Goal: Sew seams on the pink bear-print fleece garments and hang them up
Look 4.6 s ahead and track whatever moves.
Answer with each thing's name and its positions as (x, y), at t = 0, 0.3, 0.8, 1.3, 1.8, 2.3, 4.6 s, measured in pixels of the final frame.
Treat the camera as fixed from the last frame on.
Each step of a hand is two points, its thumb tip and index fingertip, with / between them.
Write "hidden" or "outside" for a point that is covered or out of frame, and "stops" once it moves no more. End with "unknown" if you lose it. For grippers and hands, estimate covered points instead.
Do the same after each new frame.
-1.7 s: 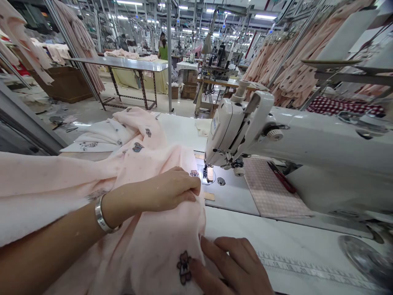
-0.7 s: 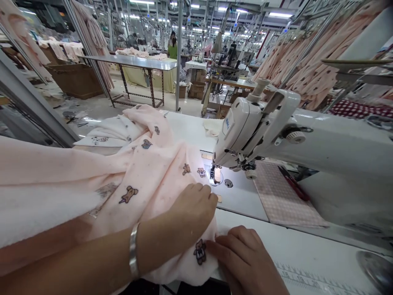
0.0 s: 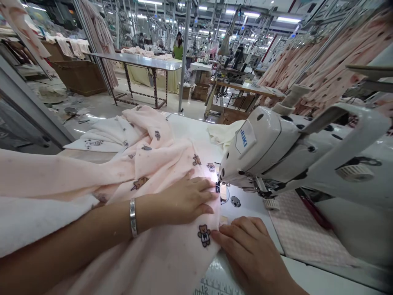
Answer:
pink bear-print fleece garment: (147, 193) (151, 188) (159, 176) (141, 189) (126, 179) (124, 192) (147, 205)
left hand: (213, 209)/(219, 200) (214, 216)/(218, 211) (216, 184)/(210, 184) (205, 209)/(206, 199) (138, 231)/(156, 196) (184, 237)/(189, 221) (212, 268)/(218, 255)
right hand: (228, 240)/(214, 236) (228, 244)/(215, 236) (226, 209)/(217, 201) (145, 264)/(129, 235) (177, 210)/(167, 191) unknown

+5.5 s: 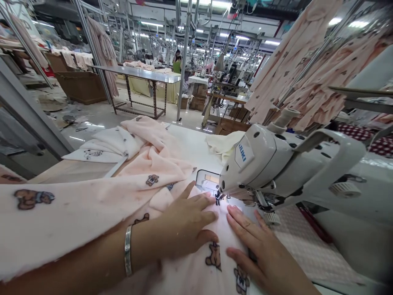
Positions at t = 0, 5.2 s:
pink bear-print fleece garment: (141, 209) outside
left hand: (220, 236)/(220, 220) outside

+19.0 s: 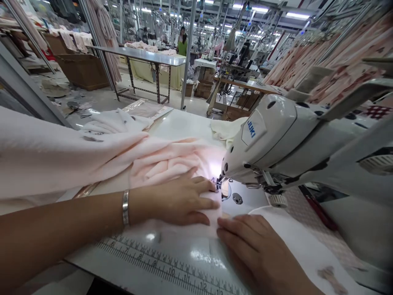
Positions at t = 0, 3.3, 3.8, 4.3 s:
pink bear-print fleece garment: (147, 172) (137, 229) (133, 251) (143, 235)
left hand: (210, 223)/(219, 208) (203, 180)/(201, 186) (198, 187)/(194, 192) (208, 188)/(206, 192)
right hand: (228, 240)/(218, 234) (220, 287)/(208, 260) (199, 282)/(202, 278) (234, 281)/(216, 252)

